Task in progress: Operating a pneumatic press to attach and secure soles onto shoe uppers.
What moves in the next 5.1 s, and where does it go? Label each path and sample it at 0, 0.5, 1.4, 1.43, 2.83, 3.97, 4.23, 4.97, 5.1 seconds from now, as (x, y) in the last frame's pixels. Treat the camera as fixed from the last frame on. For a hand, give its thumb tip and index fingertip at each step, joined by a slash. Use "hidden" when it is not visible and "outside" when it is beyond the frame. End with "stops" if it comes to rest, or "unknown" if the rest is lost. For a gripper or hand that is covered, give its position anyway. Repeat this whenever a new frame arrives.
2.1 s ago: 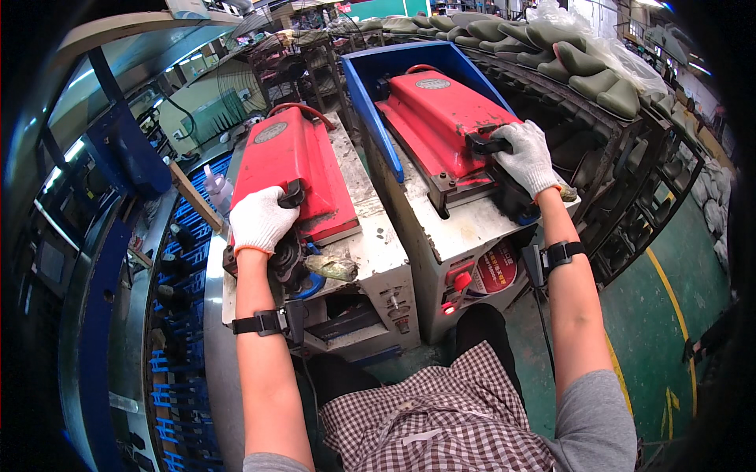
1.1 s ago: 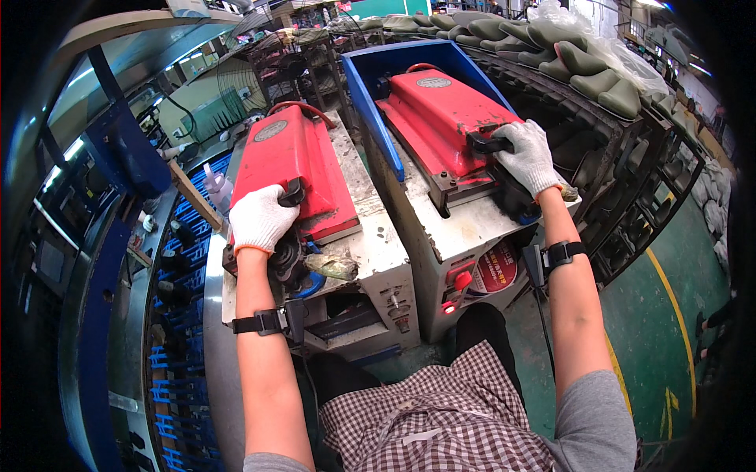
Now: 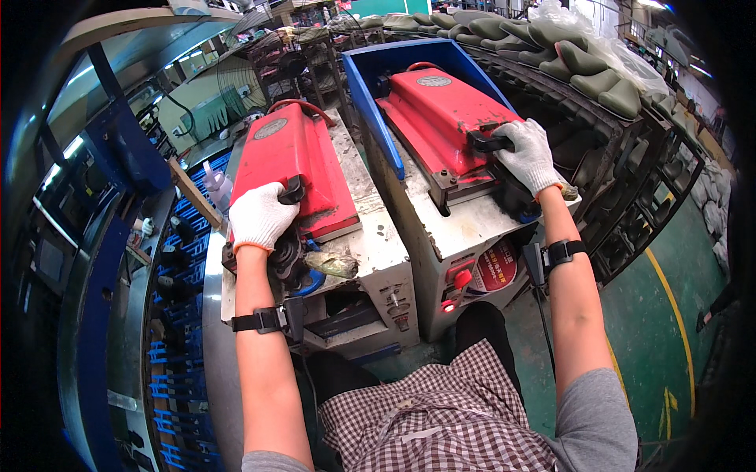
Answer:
red press lid with black handle: (289, 171) (291, 172) (292, 169) (291, 170) (290, 155) (261, 93) stops
black shoe on green last: hidden hidden hidden hidden hidden (281, 212) (214, 311) (164, 353) (168, 269)
left hand: (298, 201)/(282, 200) (298, 202)/(282, 199) (298, 202)/(285, 198) (298, 201)/(285, 198) (269, 146)/(258, 135) (199, 270)/(213, 244) (180, 332)/(187, 307) (168, 363)/(162, 374) (158, 407)/(162, 424)
right hand: (502, 150)/(500, 138) (502, 150)/(500, 138) (501, 150)/(500, 137) (501, 150)/(500, 137) (288, 266)/(279, 257) (250, 215)/(240, 206) (249, 297)/(229, 249) (399, 203)/(388, 186) (399, 204)/(388, 188)

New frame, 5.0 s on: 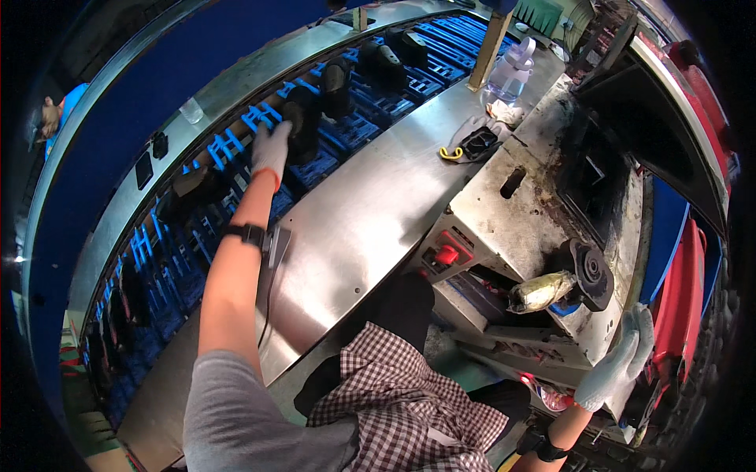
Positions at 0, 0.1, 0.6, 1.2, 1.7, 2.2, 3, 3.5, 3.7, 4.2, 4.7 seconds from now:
red press lid with black handle: (673, 118) (673, 118) (673, 118) (673, 118) (673, 118) (667, 134) (614, 152) (593, 170) (594, 170) (606, 174) (607, 168)
cam lock lever with taped handle: (562, 283) (562, 283) (562, 283) (562, 283) (562, 283) (562, 283) (562, 283) (561, 281) (567, 293) (590, 307) (590, 307)
black shoe on green last: (301, 124) (420, 67) stops
black shoe on green last: (193, 192) (193, 192) (203, 187) (393, 199) (643, 227) (604, 183) (617, 214) hidden hidden hidden hidden
left hand: (280, 125)/(259, 125) (217, 150)/(201, 165) (176, 168)/(183, 192) (284, 168)/(343, 150) (601, 150)/(581, 125) unknown
right hand: (637, 335)/(644, 311) (635, 334)/(642, 311) (628, 322)/(631, 303) (606, 311)/(584, 246) (651, 213)/(620, 175) (612, 155)/(622, 148) (581, 312)/(588, 293) (543, 305)/(501, 263) (566, 310)/(537, 290) (641, 401)/(654, 387) (632, 423)/(638, 420)

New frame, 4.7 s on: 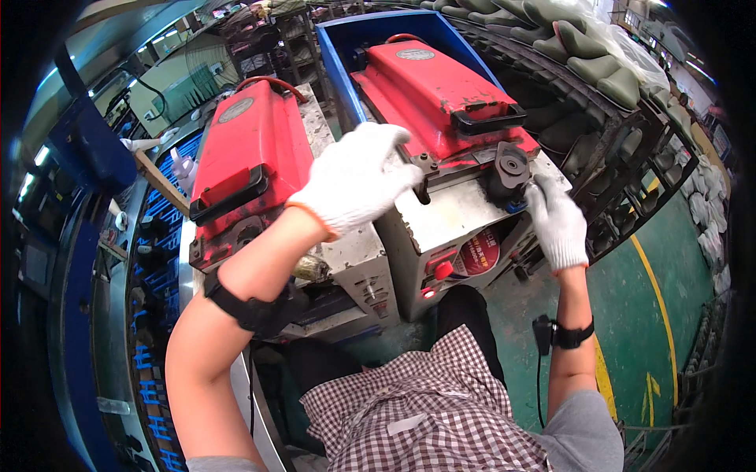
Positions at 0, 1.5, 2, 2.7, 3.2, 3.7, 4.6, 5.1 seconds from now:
cam lock lever with taped handle: (305, 268) (305, 268) (305, 268) (305, 268) (305, 268) (287, 253) (286, 237) (281, 256)
cam lock lever with taped handle: (523, 183) (516, 199) stops
black shoe on green last: hidden (451, 116) (212, 314) (152, 367) (153, 375) (153, 375) (153, 375) hidden
left hand: (411, 170)/(399, 140) (406, 48)/(386, 42) (227, 347)/(240, 304) (155, 368)/(150, 372) (218, 381)/(195, 376) (231, 241)/(204, 208) (157, 436)/(172, 461) (170, 427)/(171, 429)
right hand: (531, 191)/(540, 177) (495, 98)/(473, 115) (325, 338)/(287, 279) (341, 291)/(345, 242) (382, 283)/(375, 260) (340, 262)/(326, 238) (307, 239)/(297, 224) (308, 256)/(296, 235)

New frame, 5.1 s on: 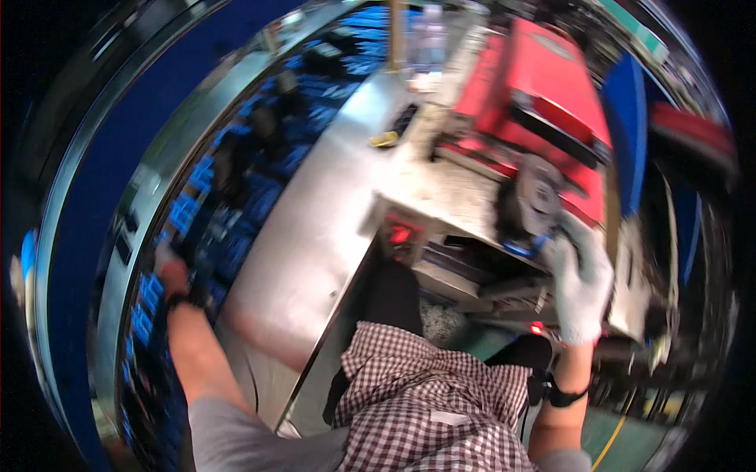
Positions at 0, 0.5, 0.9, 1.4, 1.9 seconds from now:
red press lid with black handle: (691, 142) (691, 142) (691, 142) (691, 142) (717, 179)
cam lock lever with taped handle: (547, 224) (554, 229) (589, 257) stops
black shoe on green last: (175, 250) (184, 252) (518, 209) (689, 238) (660, 239)
left hand: (197, 223)/(197, 224) (188, 292)/(198, 263) (423, 341)/(456, 217) unknown
right hand: (566, 249)/(571, 223) (550, 249)/(562, 225) (490, 367)/(564, 243) (704, 252)/(702, 233) (661, 233)/(673, 216)

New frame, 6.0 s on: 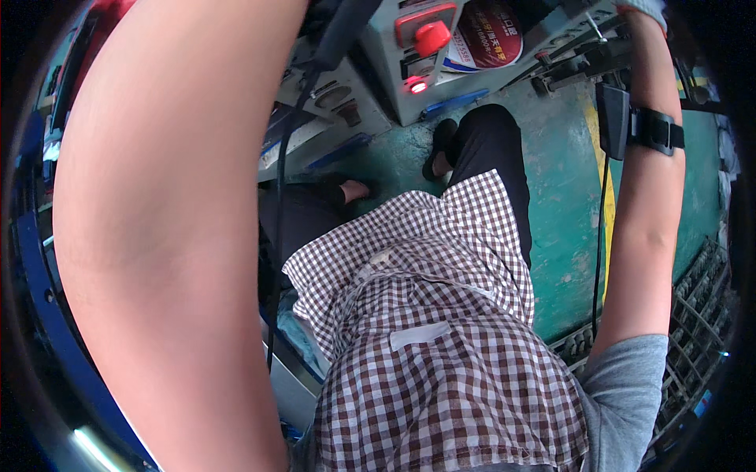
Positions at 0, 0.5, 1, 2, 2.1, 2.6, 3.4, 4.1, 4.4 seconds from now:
cam lock lever with taped handle: hidden hidden (153, 79) (153, 79) (153, 79) (153, 79) (153, 79) (138, 126) (123, 151)

